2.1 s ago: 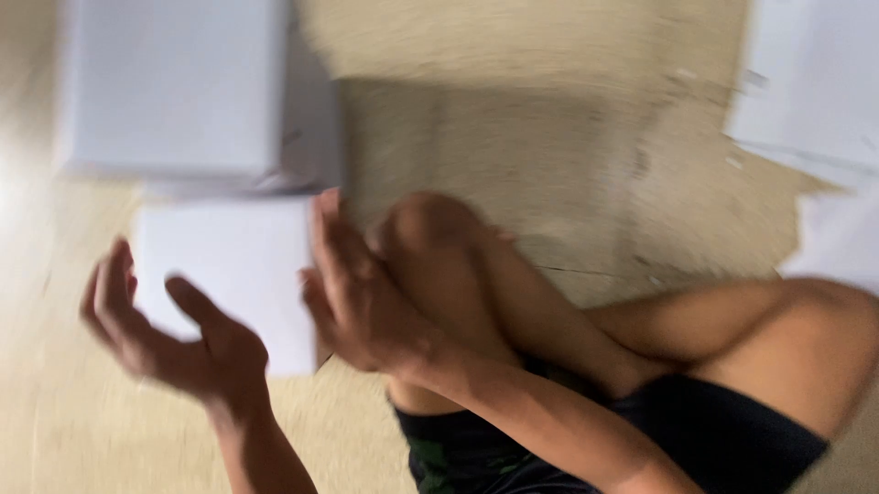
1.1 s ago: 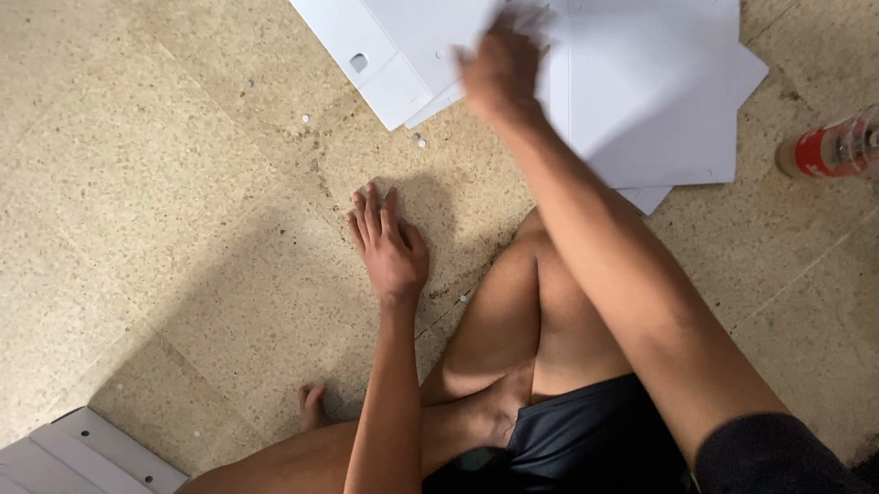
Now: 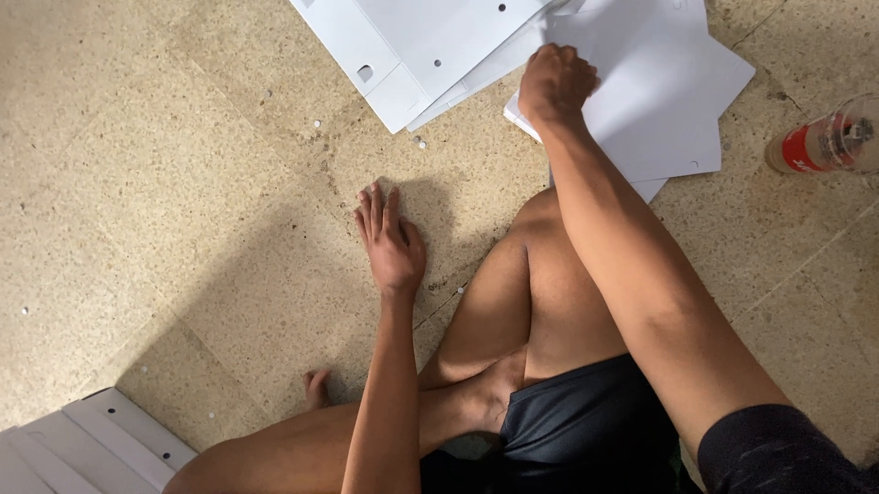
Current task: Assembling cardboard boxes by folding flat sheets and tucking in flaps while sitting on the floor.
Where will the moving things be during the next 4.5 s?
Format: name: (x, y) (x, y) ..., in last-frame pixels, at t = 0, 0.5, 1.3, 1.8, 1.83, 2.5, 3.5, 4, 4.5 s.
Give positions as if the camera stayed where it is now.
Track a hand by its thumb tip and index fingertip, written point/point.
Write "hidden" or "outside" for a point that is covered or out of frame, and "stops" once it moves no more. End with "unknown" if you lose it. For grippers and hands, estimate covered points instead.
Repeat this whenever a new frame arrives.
white and gray cardboard lid sheet: (629, 91) (413, 145) (339, 297) (342, 305) (341, 305) (357, 322) (364, 303) (360, 312) (352, 309)
left hand: (401, 226)/(395, 192) (312, 326)/(298, 289) (277, 331)/(248, 272) (261, 285)/(267, 280) (261, 285)/(268, 282) (316, 308)/(301, 293) (285, 296)/(249, 268) (290, 322)/(290, 280) (276, 295)/(288, 282)
right hand: (540, 54)/(547, 74) (506, 132)/(477, 147) (392, 238)/(341, 165) (365, 208)/(358, 204) (364, 208)/(357, 204) (370, 258)/(360, 230) (372, 231)/(358, 182) (370, 216)/(361, 209) (376, 213)/(366, 217)

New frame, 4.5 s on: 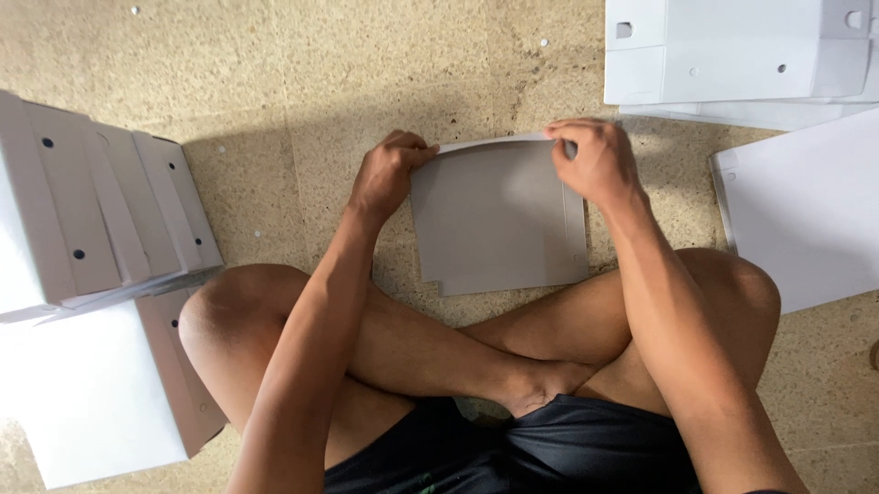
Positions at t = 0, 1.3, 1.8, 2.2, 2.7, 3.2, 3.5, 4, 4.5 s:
white and gray cardboard lid sheet: (499, 215) (483, 192) (489, 225) (492, 246) (445, 196) (427, 205) (400, 214) (420, 225) (427, 222)
left hand: (422, 154)/(439, 150) (451, 120)/(485, 71) (506, 128)/(506, 119) (508, 185)/(491, 171) (528, 151)/(516, 130) (531, 159)/(513, 156) (501, 168)/(492, 169) (506, 188)/(506, 182) (506, 178)/(505, 176)
right hand: (559, 145)/(547, 142) (517, 130)/(507, 102) (524, 134)/(518, 125) (539, 178)/(536, 173) (543, 153)/(543, 153) (524, 175)/(522, 170) (506, 186)/(506, 175) (524, 183)/(520, 176) (522, 178)/(523, 175)

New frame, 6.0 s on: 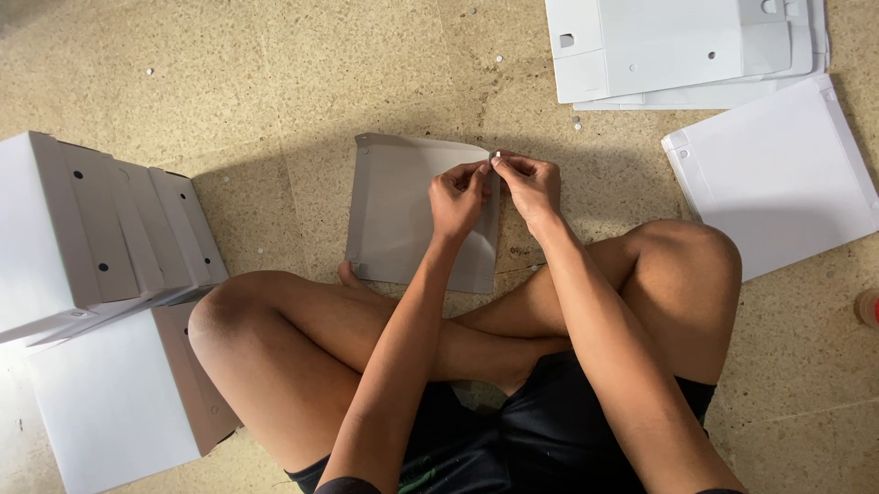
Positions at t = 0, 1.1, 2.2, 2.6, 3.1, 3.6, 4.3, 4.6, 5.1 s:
white and gray cardboard lid sheet: (422, 214) (419, 211) (412, 201) (430, 216) (422, 198) (385, 179) (384, 184) (382, 179) (377, 179)
left hand: (481, 169)/(484, 167) (484, 165)/(488, 161) (365, 164)/(372, 142) (409, 153)/(421, 150) (419, 159)/(422, 124) (466, 236)/(461, 214) (459, 238)/(458, 227) (451, 233)/(448, 225) (447, 226)/(443, 220)
right hand: (495, 162)/(497, 160) (491, 171)/(496, 160) (485, 185)/(495, 185) (471, 148)/(464, 128) (496, 148)/(493, 139) (464, 213)/(481, 207) (457, 234)/(465, 224) (459, 227)/(462, 223) (461, 225)/(465, 205)

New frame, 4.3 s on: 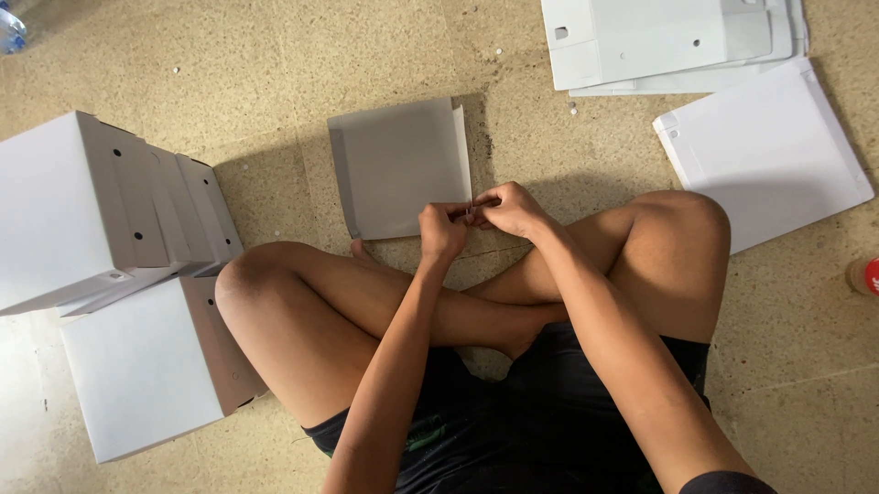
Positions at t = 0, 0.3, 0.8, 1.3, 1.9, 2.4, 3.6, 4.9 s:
white and gray cardboard lid sheet: (401, 169) (399, 164) (394, 164) (396, 166) (400, 163) (396, 162) (413, 185) (438, 197)
left hand: (471, 218)/(469, 208) (463, 213)/(459, 206) (458, 207)/(455, 202) (456, 209)/(454, 204) (464, 202)/(465, 195) (464, 205)/(465, 197) (472, 219)/(481, 214) (477, 119)/(478, 122)
right hand: (468, 212)/(475, 206) (470, 206)/(472, 204) (472, 204)/(475, 189) (471, 205)/(474, 190) (472, 199)/(478, 188) (477, 199)/(471, 193) (480, 175)/(492, 158) (494, 152)/(491, 144)

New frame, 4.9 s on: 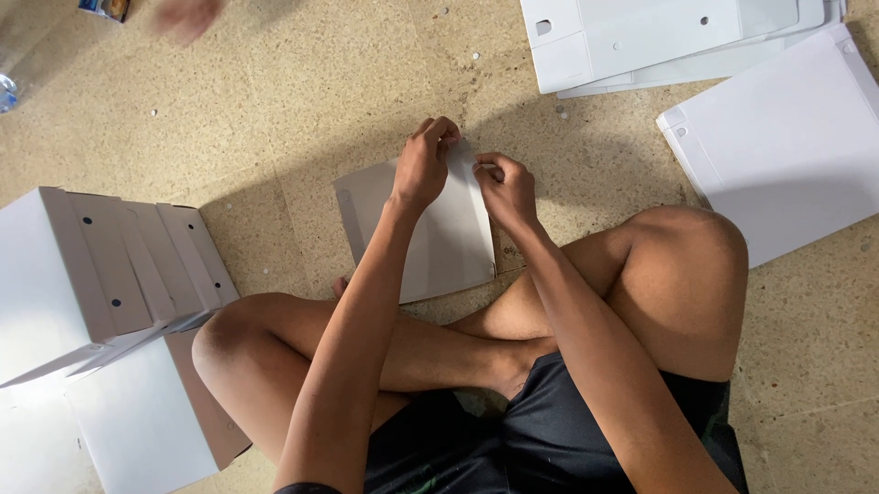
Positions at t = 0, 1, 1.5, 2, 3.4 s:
left hand: (454, 139)/(456, 141) (463, 172)/(460, 164) (462, 175)/(463, 165) (460, 178)/(466, 167) (356, 202)/(329, 183)
right hand: (478, 172)/(475, 161) (477, 172)/(476, 164) (479, 171)/(476, 168) (473, 177)/(475, 169) (496, 180)/(498, 171)

